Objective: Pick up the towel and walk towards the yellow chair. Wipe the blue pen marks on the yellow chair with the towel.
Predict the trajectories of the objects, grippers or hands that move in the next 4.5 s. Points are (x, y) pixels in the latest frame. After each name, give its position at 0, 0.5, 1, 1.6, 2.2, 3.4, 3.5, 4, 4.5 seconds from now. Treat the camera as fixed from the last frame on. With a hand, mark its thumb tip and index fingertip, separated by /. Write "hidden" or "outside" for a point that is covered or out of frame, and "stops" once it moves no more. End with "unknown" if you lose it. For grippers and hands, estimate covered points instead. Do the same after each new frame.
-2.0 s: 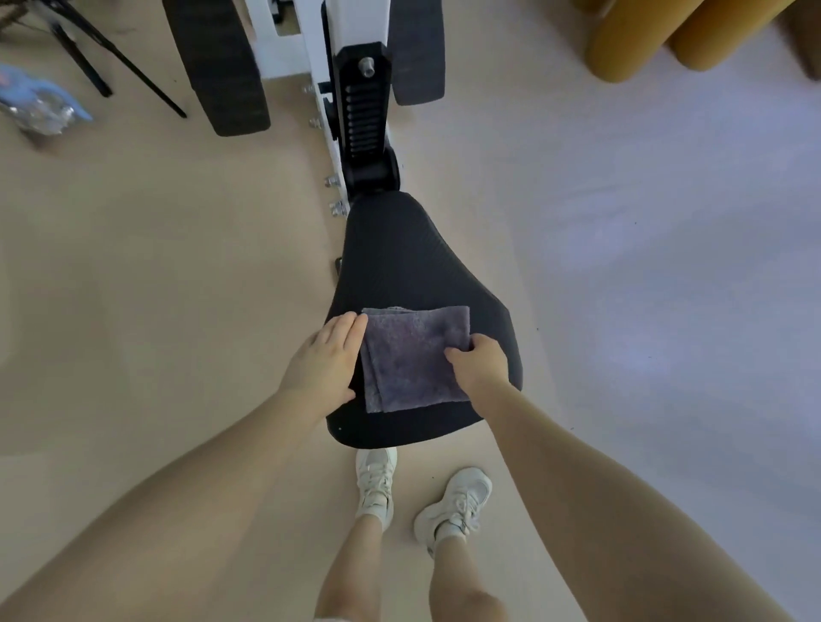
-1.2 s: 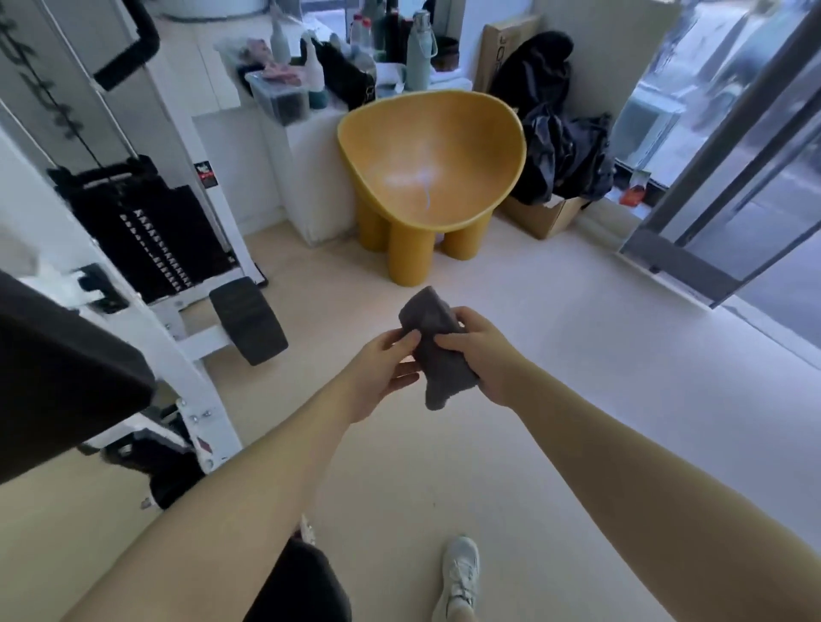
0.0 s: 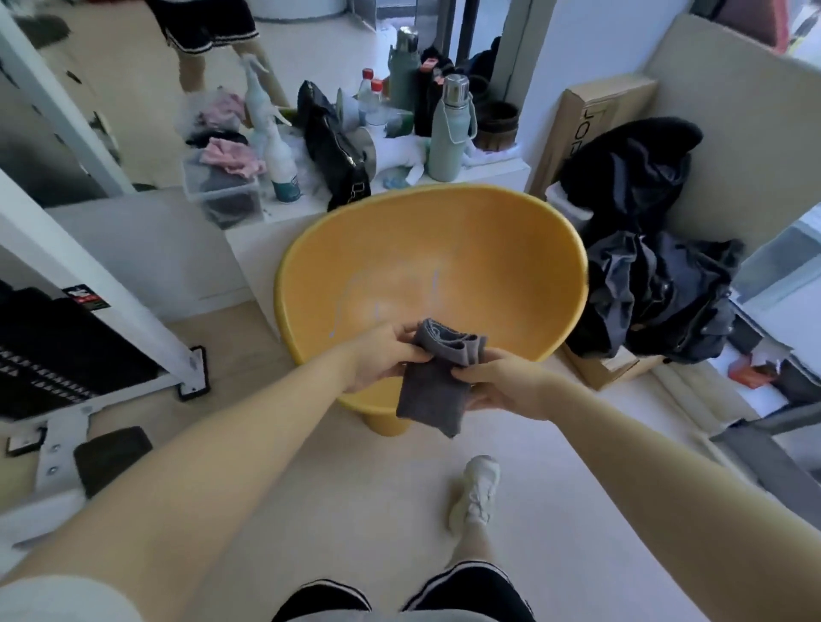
gray-purple towel: (436, 378) (421, 288) (361, 328) (315, 334) (316, 348) (320, 336) (316, 317) (309, 344) (312, 360)
left hand: (427, 357)/(448, 332) (371, 278)/(404, 291) (342, 328)/(335, 318) (335, 374)/(307, 365) (332, 381)/(310, 376) (307, 352)/(280, 346) (306, 353)/(281, 347) (304, 358)/(285, 347) (301, 360)/(286, 348)
right hand: (452, 372)/(437, 359) (428, 280)/(415, 274) (357, 328)/(356, 325) (320, 338)/(311, 327) (324, 351)/(311, 344) (328, 338)/(318, 336) (323, 320)/(314, 315) (317, 345)/(307, 339) (318, 361)/(307, 358)

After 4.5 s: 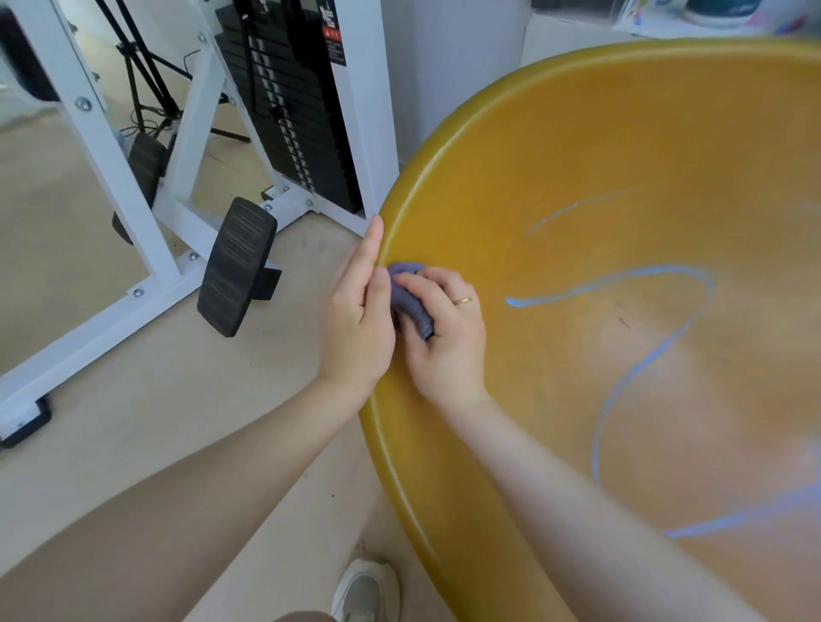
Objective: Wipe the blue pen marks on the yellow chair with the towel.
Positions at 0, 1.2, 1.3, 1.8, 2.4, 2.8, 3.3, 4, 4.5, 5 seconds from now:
gray-purple towel: (409, 296) (478, 314) (453, 380) (509, 299) (538, 266) (510, 348) (490, 404) (449, 489) (499, 424) (514, 418)
left hand: (375, 264)/(377, 215) (421, 297)/(375, 211) (417, 298)/(374, 214) (426, 316)/(408, 254) (468, 375)/(465, 263) (471, 374)/(470, 267) (477, 376)/(477, 281) (435, 494)/(443, 354) (448, 498)/(454, 366) (454, 507)/(476, 388)
right hand: (403, 301)/(395, 277) (486, 329)/(475, 309) (464, 388)/(449, 369) (512, 318)/(508, 293) (550, 273)/(541, 254) (520, 350)/(507, 332) (498, 409)/(485, 385) (448, 503)/(432, 462) (509, 440)/(490, 411) (528, 415)/(510, 401)

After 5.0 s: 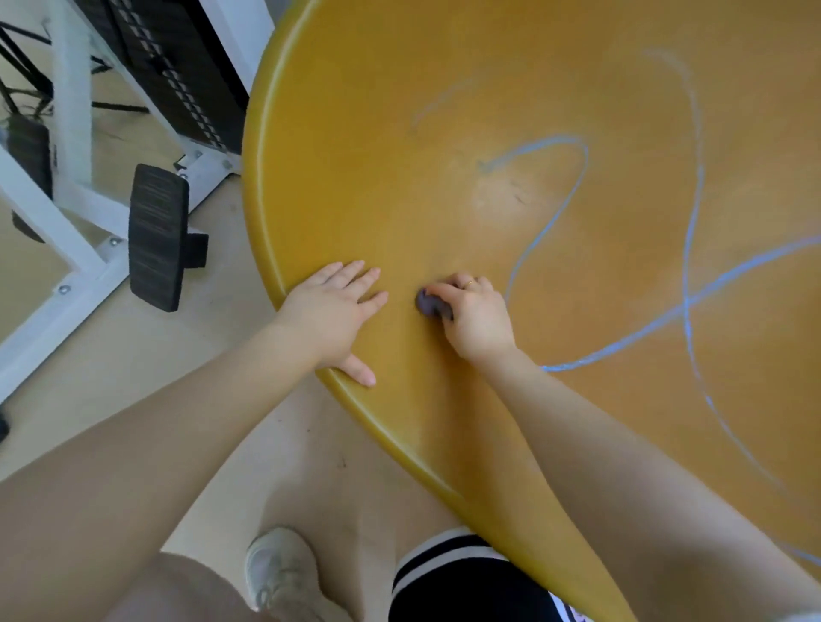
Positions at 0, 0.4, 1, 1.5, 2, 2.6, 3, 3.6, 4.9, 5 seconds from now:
gray-purple towel: (432, 304) (414, 399) (421, 389) (487, 303) (481, 315) (476, 346) (486, 355) (510, 343) (494, 401) (442, 407)
left hand: (381, 379)/(389, 281) (389, 388)/(418, 282) (389, 390)/(439, 291) (393, 391)/(436, 294) (420, 359)/(465, 266) (427, 367)/(472, 270) (429, 370)/(477, 281) (429, 372)/(479, 284) (415, 413)/(483, 337) (415, 413)/(484, 336)
right hand: (442, 298)/(427, 290) (415, 409)/(402, 388) (424, 399)/(416, 370) (494, 303)/(492, 287) (484, 310)/(481, 299) (487, 340)/(469, 344) (481, 353)/(486, 343) (495, 350)/(496, 342) (493, 415)/(487, 393) (438, 426)/(433, 404)

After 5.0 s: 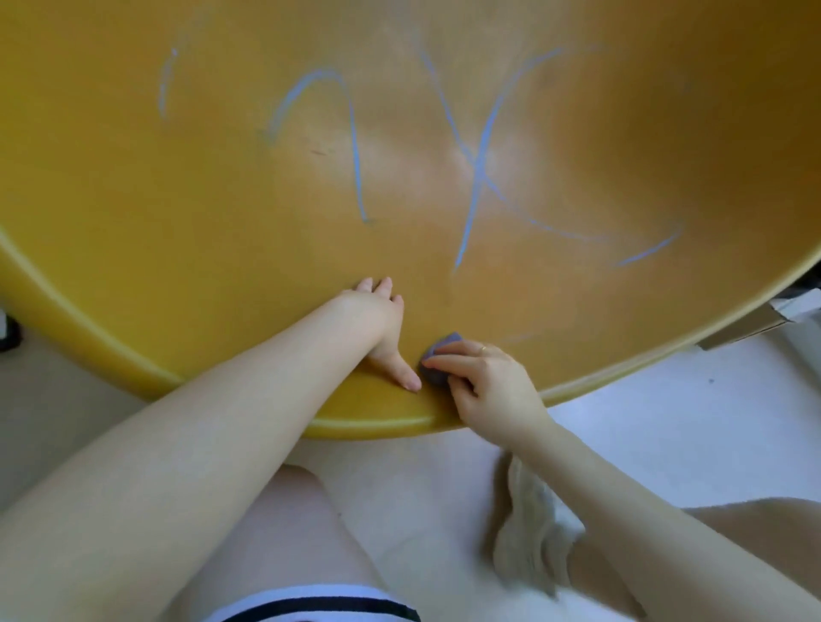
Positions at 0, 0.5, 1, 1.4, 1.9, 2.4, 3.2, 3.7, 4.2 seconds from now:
gray-purple towel: (440, 358) (486, 281) (451, 269) (471, 322) (435, 270) (401, 215) (302, 247) (294, 223) (423, 195)
left hand: (420, 385)/(398, 286) (421, 385)/(396, 288) (442, 377)/(396, 279) (452, 370)/(398, 278) (455, 368)/(401, 283) (381, 301)/(343, 216) (312, 311)/(232, 198) (306, 308)/(233, 200) (352, 304)/(297, 212)
right hand: (457, 371)/(426, 366) (498, 285)/(474, 279) (463, 279)/(442, 276) (489, 332)/(459, 334) (452, 288)/(427, 280) (412, 231)/(393, 226) (308, 261)/(288, 251) (296, 252)/(281, 226) (432, 211)/(416, 192)

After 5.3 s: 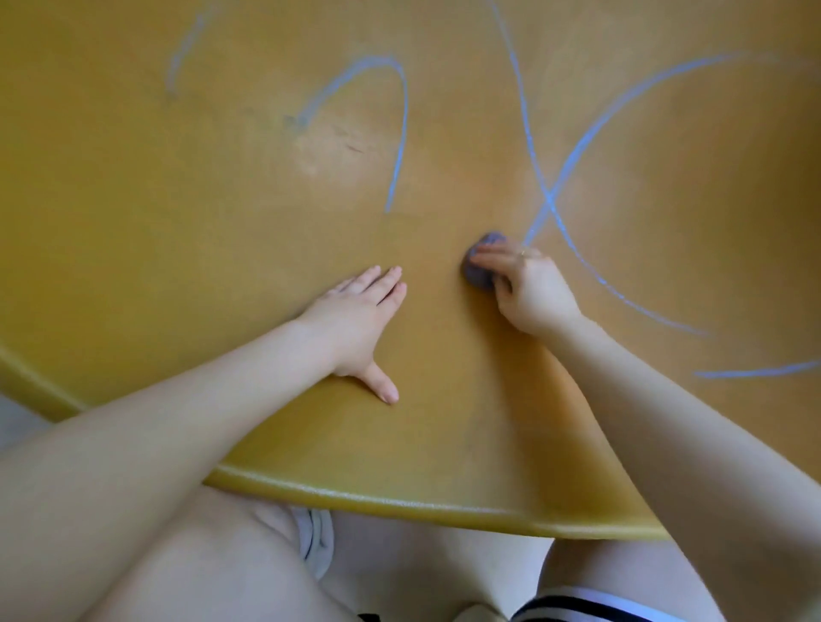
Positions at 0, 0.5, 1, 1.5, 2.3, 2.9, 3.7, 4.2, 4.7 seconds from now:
gray-purple towel: (482, 260) (466, 359) (458, 369) (533, 344) (513, 417) (504, 426) (499, 302) (452, 301) (462, 266)
left hand: (398, 399)/(406, 273) (403, 398)/(422, 286) (415, 401)/(442, 333) (421, 456)/(445, 333) (459, 451)/(467, 331) (458, 445)/(467, 328) (427, 373)/(425, 265) (436, 335)/(440, 234) (435, 332)/(450, 223)
right hand: (501, 277)/(476, 264) (489, 379)/(457, 368) (472, 396)/(444, 374) (533, 376)/(518, 357) (490, 446)/(490, 432) (491, 457)/(479, 447) (500, 314)/(488, 299) (457, 317)/(443, 307) (454, 288)/(442, 277)

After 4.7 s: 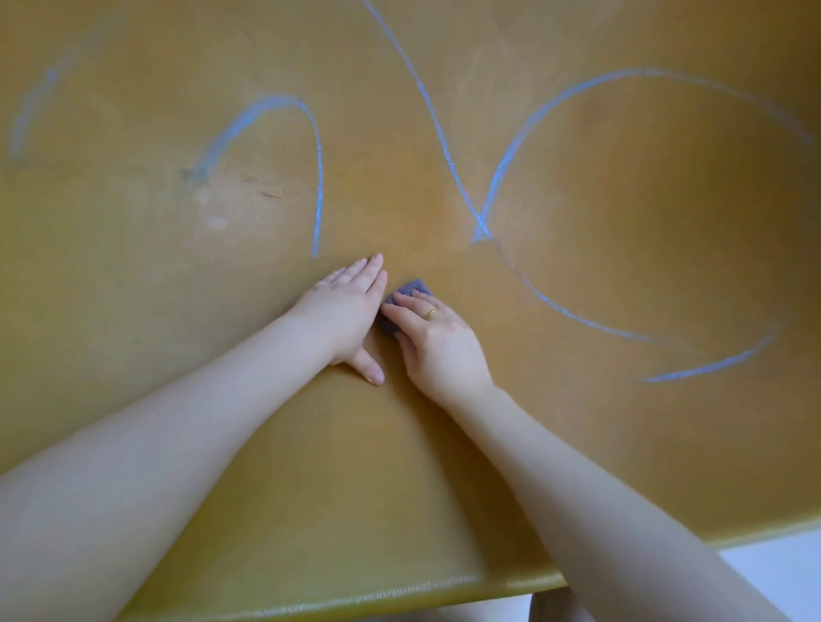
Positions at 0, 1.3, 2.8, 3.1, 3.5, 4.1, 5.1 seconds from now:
gray-purple towel: (403, 304) (486, 348) (633, 280) (509, 416) (638, 390) (660, 409) (614, 372)
left hand: (386, 379)/(384, 260) (473, 400)/(438, 281) (489, 391)/(438, 281) (494, 390)/(439, 277) (450, 463)/(461, 338) (435, 478)/(462, 340) (548, 403)/(574, 283)
right hand: (398, 330)/(385, 318) (491, 379)/(470, 367) (643, 298)/(616, 275) (517, 454)/(483, 428) (630, 416)/(613, 399) (660, 430)/(638, 405) (611, 415)/(586, 389)

